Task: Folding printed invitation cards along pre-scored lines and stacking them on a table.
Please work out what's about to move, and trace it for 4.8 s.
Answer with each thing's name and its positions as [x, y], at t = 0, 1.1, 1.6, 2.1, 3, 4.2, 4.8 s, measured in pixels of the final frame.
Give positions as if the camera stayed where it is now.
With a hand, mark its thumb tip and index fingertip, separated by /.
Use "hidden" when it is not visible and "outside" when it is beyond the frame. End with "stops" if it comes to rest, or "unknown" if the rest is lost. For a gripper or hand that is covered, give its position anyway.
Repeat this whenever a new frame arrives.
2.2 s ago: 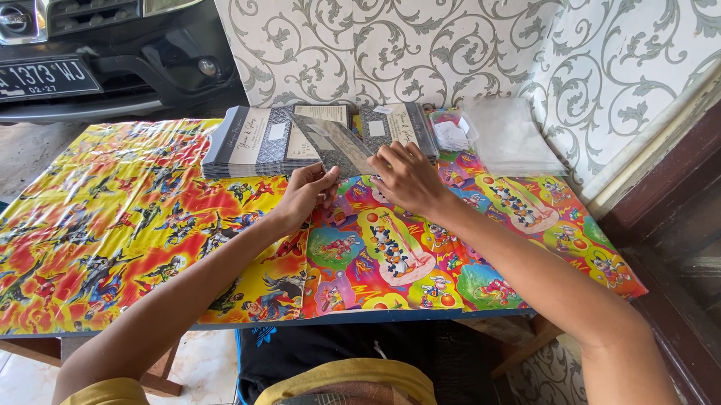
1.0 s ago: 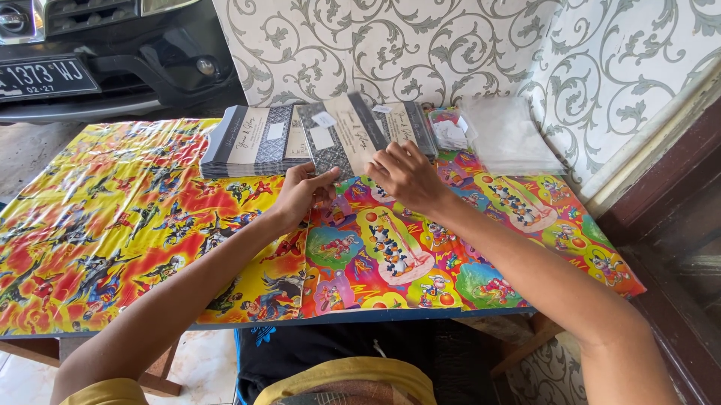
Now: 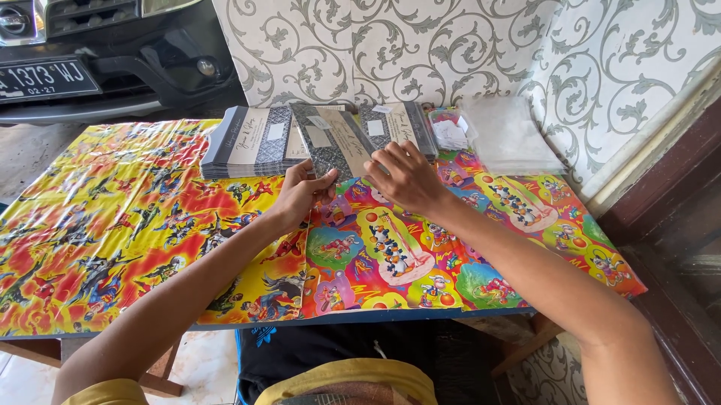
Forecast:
folded invitation card with white sticker: [337, 141] [349, 134] [344, 128] [346, 130] [351, 135] [346, 133] [388, 136]
left hand: [337, 169]/[325, 177] [329, 169]/[327, 178] [332, 170]/[327, 181] [333, 172]/[327, 181] [334, 178]/[330, 188] [327, 160]/[330, 184] [336, 193]/[344, 184]
right hand: [367, 168]/[373, 168] [384, 159]/[378, 167] [382, 160]/[378, 167] [385, 163]/[376, 167] [366, 172]/[371, 176] [374, 161]/[379, 170] [411, 155]/[400, 150]

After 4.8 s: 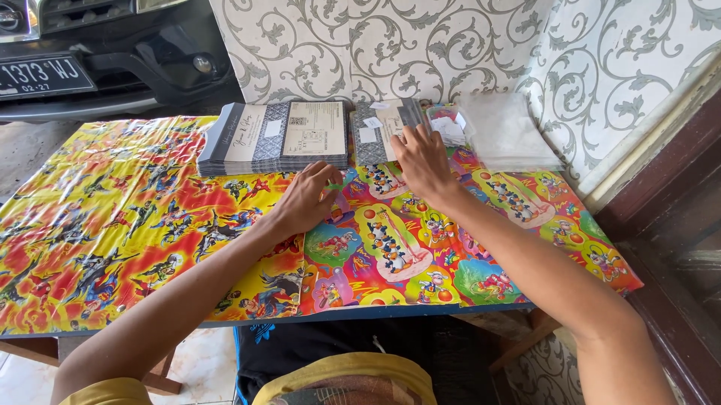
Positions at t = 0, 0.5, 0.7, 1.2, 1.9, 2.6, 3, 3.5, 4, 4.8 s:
right hand: [409, 152]/[398, 147] [406, 167]/[390, 149] [396, 172]/[386, 158] [399, 161]/[395, 161] [390, 166]/[392, 160] [391, 167]/[397, 157] [392, 167]/[398, 155] stops

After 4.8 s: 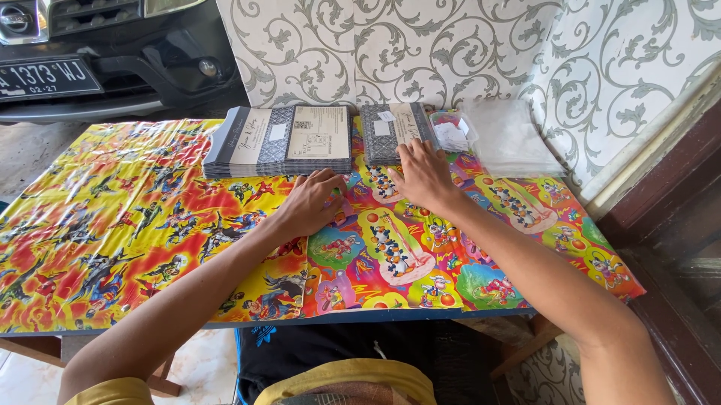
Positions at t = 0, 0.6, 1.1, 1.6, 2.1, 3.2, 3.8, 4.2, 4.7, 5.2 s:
left hand: [343, 199]/[343, 196] [342, 198]/[344, 196] [342, 198]/[343, 196] [339, 186]/[345, 185] [334, 162]/[323, 165] [289, 166]/[304, 159] [292, 168]/[306, 156] [296, 167]/[304, 157] [288, 161]/[301, 150] [294, 157]/[304, 150]
right hand: [393, 170]/[402, 155] [395, 168]/[403, 165] [395, 175]/[404, 172] [396, 167]/[403, 164] [402, 137]/[421, 157] [420, 127]/[438, 143] stops

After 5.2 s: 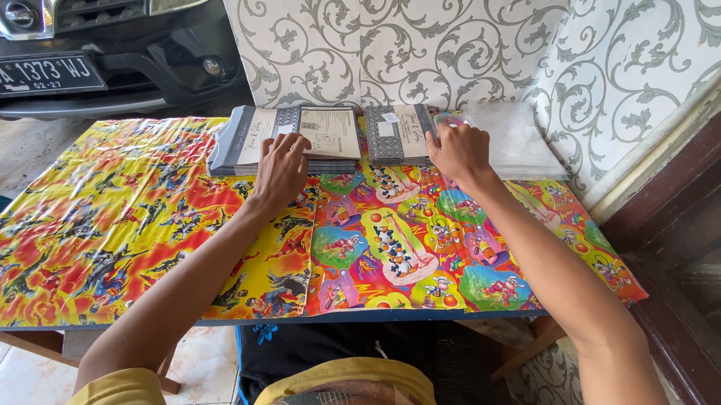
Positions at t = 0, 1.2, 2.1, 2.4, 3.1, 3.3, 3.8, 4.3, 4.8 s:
navy and cream invitation card: [286, 133] [288, 135] [287, 132] [294, 125] [338, 136] [346, 148] [368, 158] [367, 154] [356, 151]
left hand: [298, 156]/[309, 149] [295, 162]/[305, 150] [284, 153]/[298, 137] [277, 138]/[291, 116] [352, 187]/[359, 190] [356, 204]/[365, 200] [359, 237]/[368, 181] [345, 171]/[361, 164] [339, 165]/[354, 159]
right hand: [427, 133]/[442, 145] [411, 157]/[407, 151] [389, 172]/[385, 168] [395, 168]/[390, 163] [383, 150]/[391, 119] [390, 151]/[395, 134] [421, 130]/[416, 142] [428, 137]/[417, 146] [379, 175]/[359, 156]

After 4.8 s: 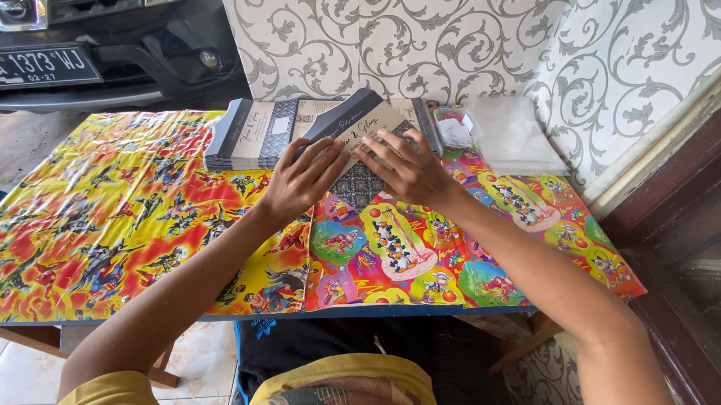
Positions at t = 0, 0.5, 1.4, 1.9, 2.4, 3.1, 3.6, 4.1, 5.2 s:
navy and cream invitation card: [355, 146] [350, 140] [326, 123] [347, 125] [363, 166] [362, 218] [371, 208] [385, 205] [386, 203]
left hand: [337, 160]/[353, 155] [321, 156]/[341, 148] [269, 127]/[277, 99] [318, 134]/[326, 163] [335, 156]/[332, 184] [360, 185]/[348, 196] [351, 178]/[341, 188] [353, 178]/[344, 183] [346, 173]/[344, 181]
right hand: [378, 170]/[358, 152] [401, 137]/[385, 129] [395, 144]/[385, 127] [360, 181]/[372, 202] [399, 134]/[406, 151] [381, 150]/[371, 133] [374, 164]/[394, 168] [379, 166]/[394, 168] [368, 169]/[386, 169]

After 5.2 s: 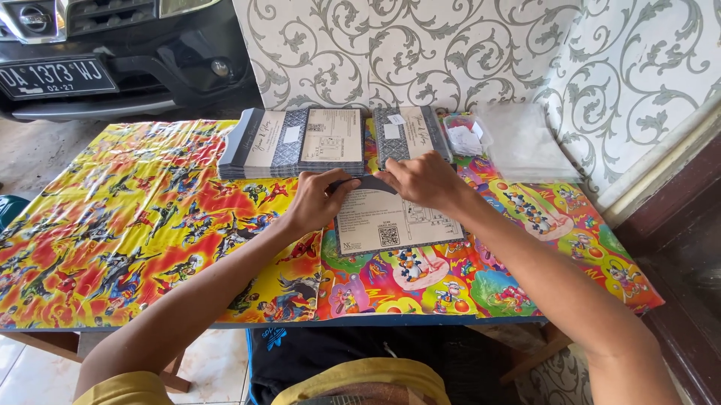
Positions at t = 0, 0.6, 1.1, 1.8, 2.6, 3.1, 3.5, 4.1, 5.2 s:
navy and cream invitation card: [397, 211] [384, 203] [395, 164] [396, 154] [406, 124] [372, 159] [374, 180] [375, 194] [380, 186]
left hand: [356, 182]/[354, 189] [344, 166]/[341, 171] [344, 166]/[345, 166] [322, 153]/[330, 155] [377, 211]/[376, 215] [339, 159]/[344, 172] [333, 157]/[339, 185] [315, 148]/[323, 178] [337, 158]/[331, 186]
right hand: [378, 177]/[397, 177] [404, 163]/[421, 177] [427, 130]/[434, 148] [423, 142]/[418, 152] [427, 120]/[426, 122] [394, 148]/[395, 153] [395, 158]/[403, 183] [392, 166]/[408, 189] [396, 159]/[411, 183]

